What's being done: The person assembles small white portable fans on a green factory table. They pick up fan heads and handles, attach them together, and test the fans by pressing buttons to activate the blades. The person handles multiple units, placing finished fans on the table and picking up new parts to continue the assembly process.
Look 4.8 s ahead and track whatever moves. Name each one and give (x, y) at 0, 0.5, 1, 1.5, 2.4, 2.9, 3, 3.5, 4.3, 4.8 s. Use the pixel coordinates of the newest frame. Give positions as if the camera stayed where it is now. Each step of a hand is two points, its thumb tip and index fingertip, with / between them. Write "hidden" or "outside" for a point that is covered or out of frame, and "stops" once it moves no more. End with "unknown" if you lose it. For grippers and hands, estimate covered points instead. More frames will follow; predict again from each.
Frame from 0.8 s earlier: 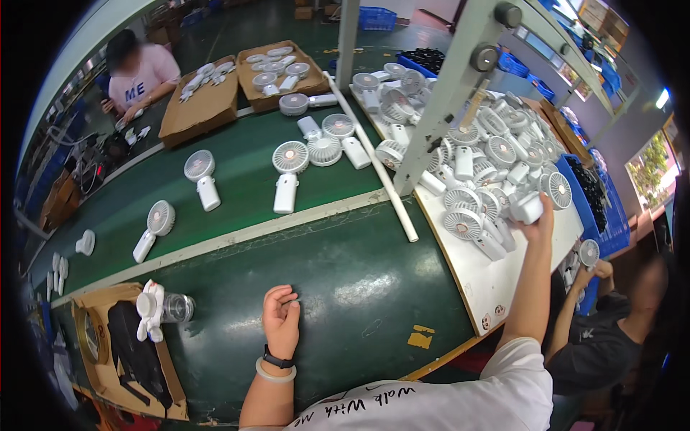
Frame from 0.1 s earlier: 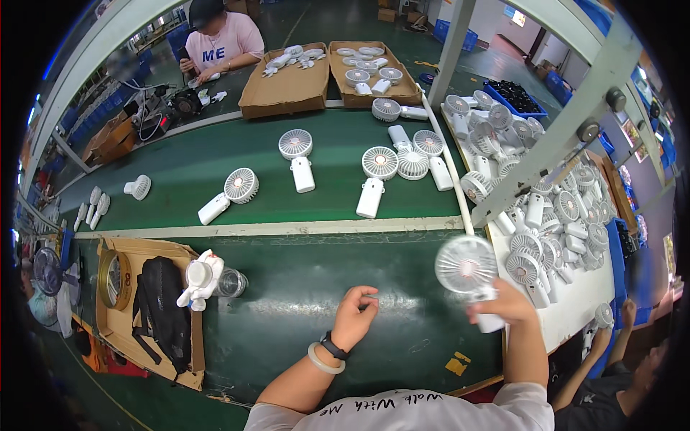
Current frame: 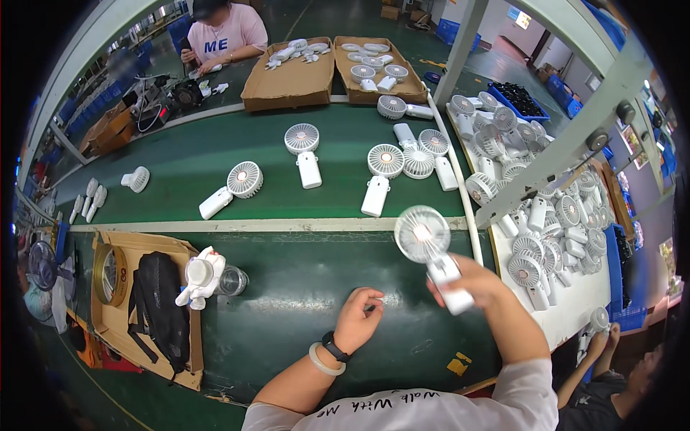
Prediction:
white portable fan: (431, 253) (398, 81) stops
white portable fan: (382, 177) (382, 177) (374, 183) (368, 221) (363, 221) (361, 224) (362, 223) (330, 270) stops
white portable fan: (305, 152) (305, 152) (305, 152) (305, 152) (305, 152) (305, 152) (305, 152) (387, 147) (382, 209) (382, 208)
left hand: (380, 307)/(381, 296) (383, 312)/(385, 302) (381, 314)/(381, 302) (366, 303)/(351, 278) (367, 310)/(357, 284) (367, 308)/(352, 282) (364, 301)/(345, 275) (360, 298)/(339, 276) (368, 304)/(358, 289) (370, 307)/(361, 291)
right hand: (442, 286)/(431, 270) (373, 143)/(381, 131) (405, 201)/(378, 194) (375, 236)/(361, 226) (366, 244)/(358, 229) (365, 245)/(355, 231) (365, 245)/(355, 232) (381, 182)/(392, 164) (413, 233)/(372, 230) (412, 231)/(375, 227)

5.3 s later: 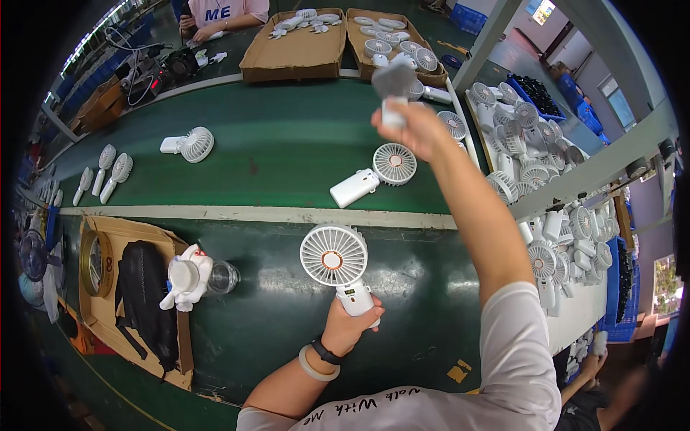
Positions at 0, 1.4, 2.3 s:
white portable fan: (342, 274) (333, 273) (317, 281)
white portable fan: (394, 92) (390, 63) hidden
white portable fan: (377, 175) (415, 227) (388, 228)
left hand: (379, 312)/(371, 296) (375, 311)/(364, 294) (369, 317)/(355, 296)
right hand: (388, 106)/(384, 107) (433, 275)/(395, 234) (385, 258)/(381, 233)

